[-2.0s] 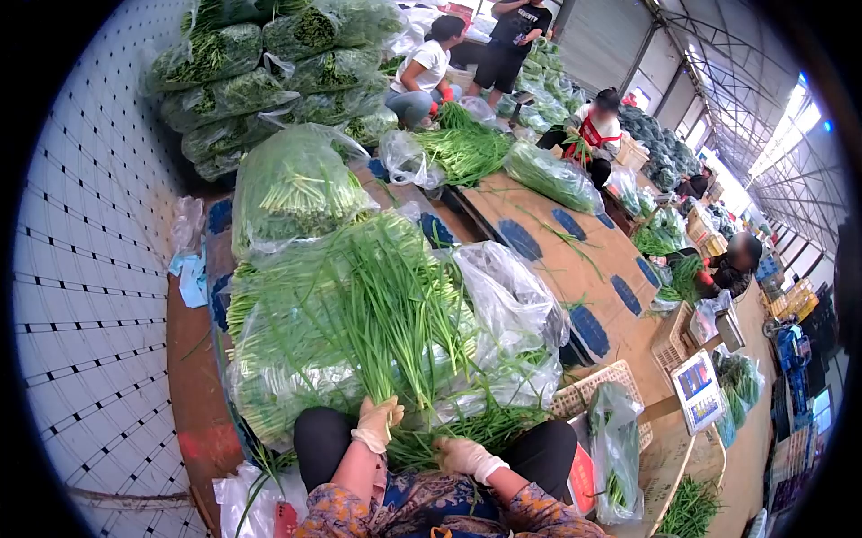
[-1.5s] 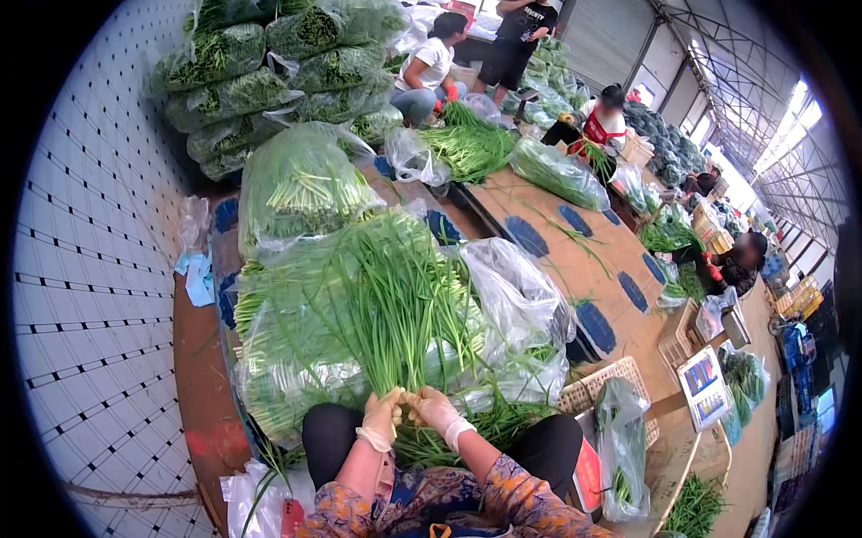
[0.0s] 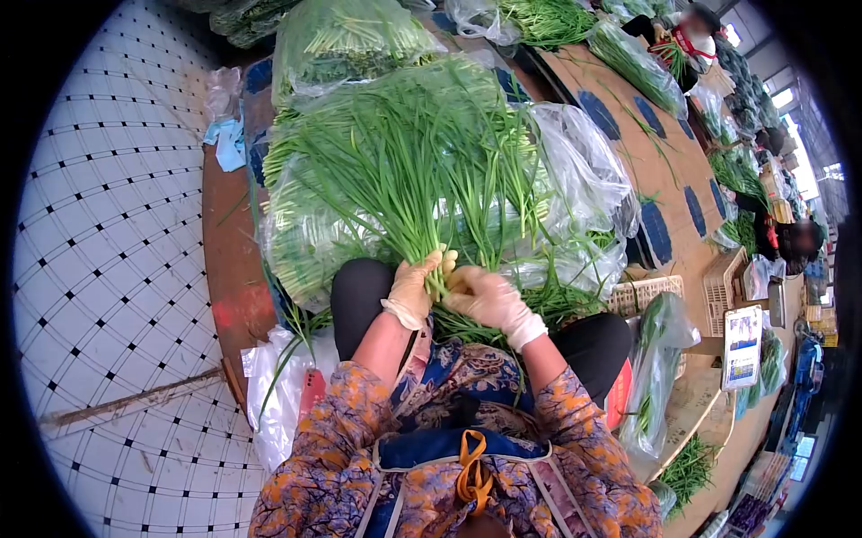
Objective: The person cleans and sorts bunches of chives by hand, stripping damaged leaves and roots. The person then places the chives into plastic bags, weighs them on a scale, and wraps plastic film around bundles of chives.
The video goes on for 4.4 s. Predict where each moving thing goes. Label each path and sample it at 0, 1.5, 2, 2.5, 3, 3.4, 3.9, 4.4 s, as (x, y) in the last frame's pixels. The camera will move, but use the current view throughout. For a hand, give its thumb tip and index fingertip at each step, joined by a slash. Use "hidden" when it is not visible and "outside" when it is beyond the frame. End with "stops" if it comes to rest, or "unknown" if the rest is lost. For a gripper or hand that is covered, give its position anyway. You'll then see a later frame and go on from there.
bunch of chives: (397, 195) (378, 191) (412, 187) (377, 176) (405, 190) (388, 184) (419, 174) (486, 194)
left hand: (438, 255)/(440, 245) (431, 248)/(438, 237) (461, 252)/(459, 247) (454, 245)/(453, 233) (456, 253)/(462, 247) (456, 242)/(460, 236) (479, 254)/(476, 251) (481, 276)/(481, 275)
right hand: (451, 293)/(459, 280) (489, 275)/(497, 268) (470, 260)/(469, 265) (524, 230)/(527, 244) (472, 264)/(470, 270) (530, 242)/(542, 245) (533, 253)/(533, 260) (708, 179)/(748, 163)

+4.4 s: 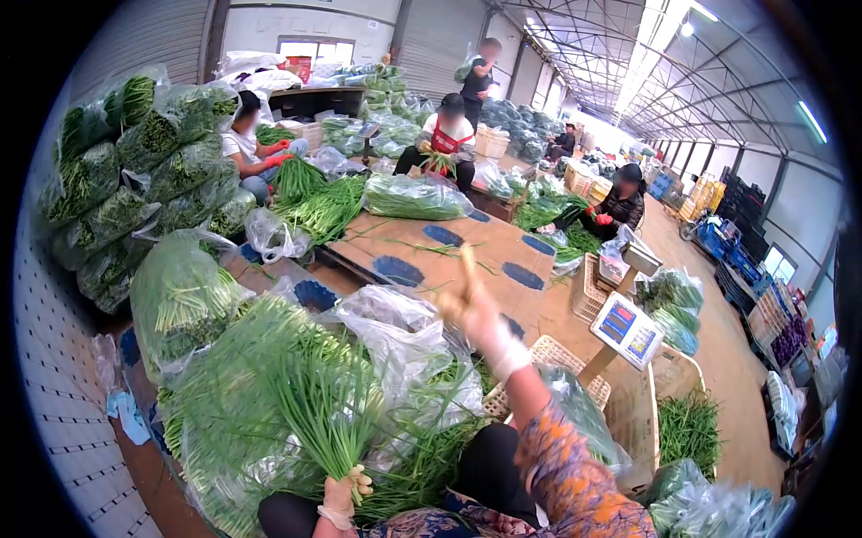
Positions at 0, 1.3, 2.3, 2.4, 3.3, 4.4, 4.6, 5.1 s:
bunch of chives: (323, 410) (506, 358) (535, 418) (528, 418) hidden hidden hidden hidden
small clear plastic bag of chives: (586, 417) (586, 417) (582, 415) (589, 411) (565, 418) stops
large plastic-wrapped bundle of chives: (263, 410) (263, 410) (263, 410) (263, 410) (263, 410) (267, 393) (266, 391) (269, 398)
left hand: (356, 469)/(358, 467) (423, 466)/(415, 449) (554, 393)/(548, 376) (556, 371)/(556, 379) (307, 429)/(284, 408) (272, 432)/(248, 413) stops
right hand: (442, 299)/(472, 248) (500, 372)/(481, 368) (567, 438)/(572, 408) (565, 430)/(569, 404) (505, 422)/(500, 406) (305, 367)/(305, 363) (294, 355)/(297, 352) (314, 410)/(317, 411)

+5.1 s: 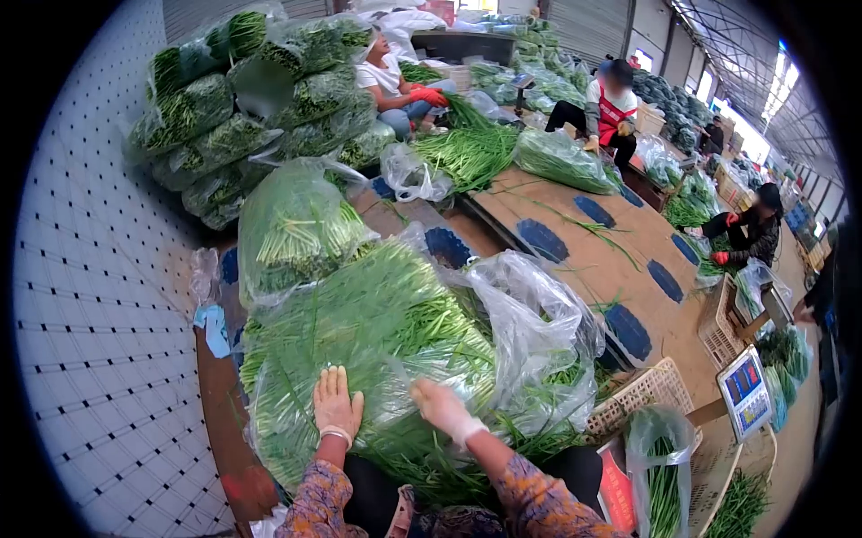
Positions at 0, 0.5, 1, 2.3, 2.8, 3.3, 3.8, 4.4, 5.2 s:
large plastic-wrapped bundle of chives: (366, 360) (363, 368) (351, 385) (343, 378) (352, 391) (366, 376) (370, 373) (373, 368) (383, 372)
left hand: (359, 395)/(339, 369) (358, 409)/(358, 393) (375, 471)/(374, 468) (252, 457)/(258, 459) (244, 375)/(257, 387) (298, 322)/(297, 303) (427, 471)/(426, 450) (442, 423)/(441, 391) (486, 504)/(487, 485)
right hand: (413, 391)/(416, 391) (461, 480)/(455, 475) (428, 460)/(407, 421) (401, 458)/(388, 448) (402, 458)/(389, 448) (428, 436)/(423, 434) (467, 454)/(472, 447) (493, 400)/(499, 396) (522, 427)/(516, 414)

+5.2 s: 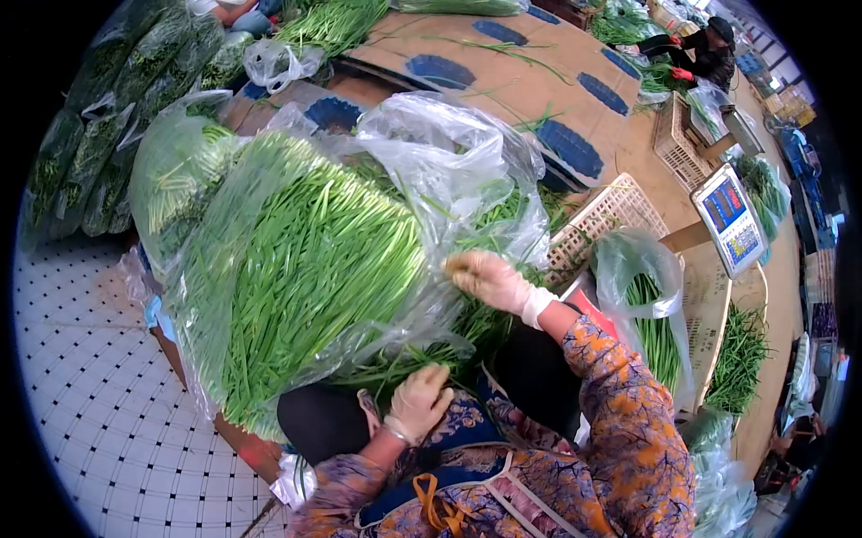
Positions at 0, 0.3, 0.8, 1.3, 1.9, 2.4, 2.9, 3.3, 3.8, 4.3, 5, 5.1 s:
large crumpled clear plastic bag: (465, 182) (461, 173) (524, 222) (512, 249) (482, 356) (477, 346) (562, 385) (759, 454) (811, 421) (761, 364) (751, 363) (751, 363)
pile of chive trimmings: (492, 222) (492, 222) (492, 222) (492, 222) (454, 226) (436, 187) (601, 153) (818, 306) hidden (726, 319) stops
left hand: (449, 393)/(444, 370) (395, 345)/(405, 365) unknown
right hand: (456, 292)/(445, 277) (417, 179)/(408, 165) (528, 221)/(530, 222) (497, 189)/(510, 190) (505, 304)/(505, 314) (574, 306)/(554, 314) (764, 362)/(739, 351) unknown

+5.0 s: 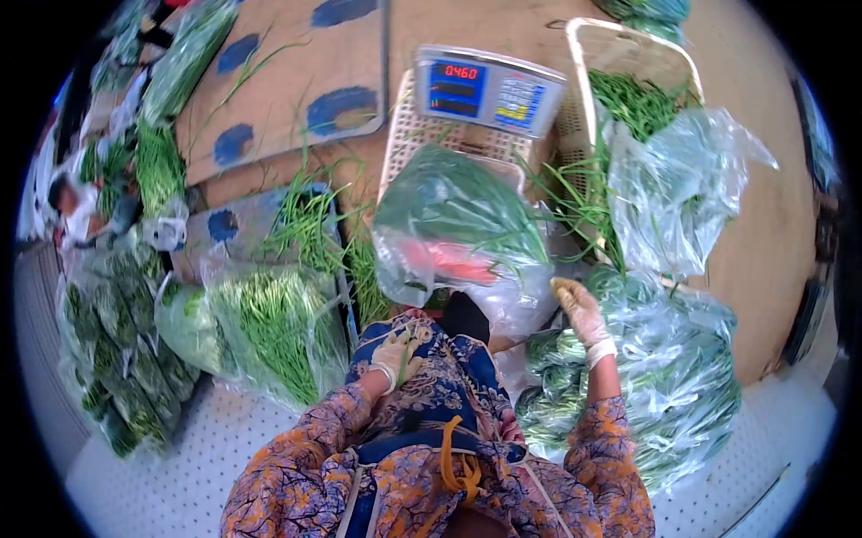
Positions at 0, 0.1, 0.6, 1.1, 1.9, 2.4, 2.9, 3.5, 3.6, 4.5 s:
left hand: (421, 358)/(418, 339) (411, 366)/(407, 348) (363, 405)/(369, 398) (349, 336)/(349, 327) (317, 370)/(313, 360) (295, 392)/(282, 393) (288, 375)/(274, 378) (355, 338)/(355, 326) (367, 332)/(368, 323) (334, 320)/(324, 308)
right hand: (560, 291)/(555, 283) (530, 299)/(527, 291) (371, 357)/(376, 348) (300, 310)/(306, 296) (321, 268)/(329, 273) (325, 252)/(333, 252) (334, 265)/(341, 265) (301, 293)/(288, 294) (298, 291)/(285, 292) (323, 322)/(316, 310)

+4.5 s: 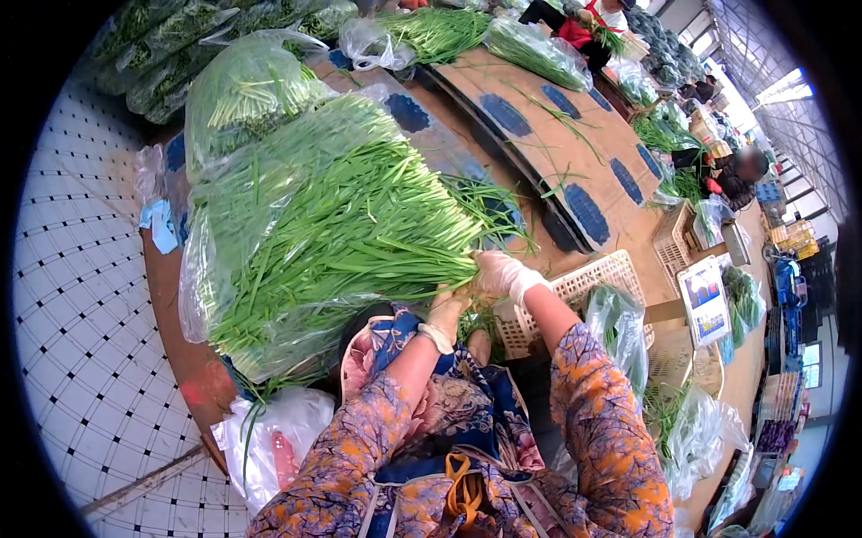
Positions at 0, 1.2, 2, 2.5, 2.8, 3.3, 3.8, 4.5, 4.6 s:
left hand: (466, 298)/(467, 275) (438, 314)/(446, 303) (419, 332)/(431, 328) (400, 338)/(425, 332) (398, 336)/(425, 328) (398, 337)/(423, 325) (394, 333)/(418, 321) (412, 339)/(420, 329) (415, 338)/(421, 330)
right hand: (471, 283)/(473, 265) (445, 344)/(455, 297) (447, 308)/(452, 301) (412, 256)/(410, 246) (476, 266)/(474, 264) (446, 325)/(446, 326) (438, 333)/(438, 336) (438, 361)/(435, 357) (479, 349)/(478, 349)

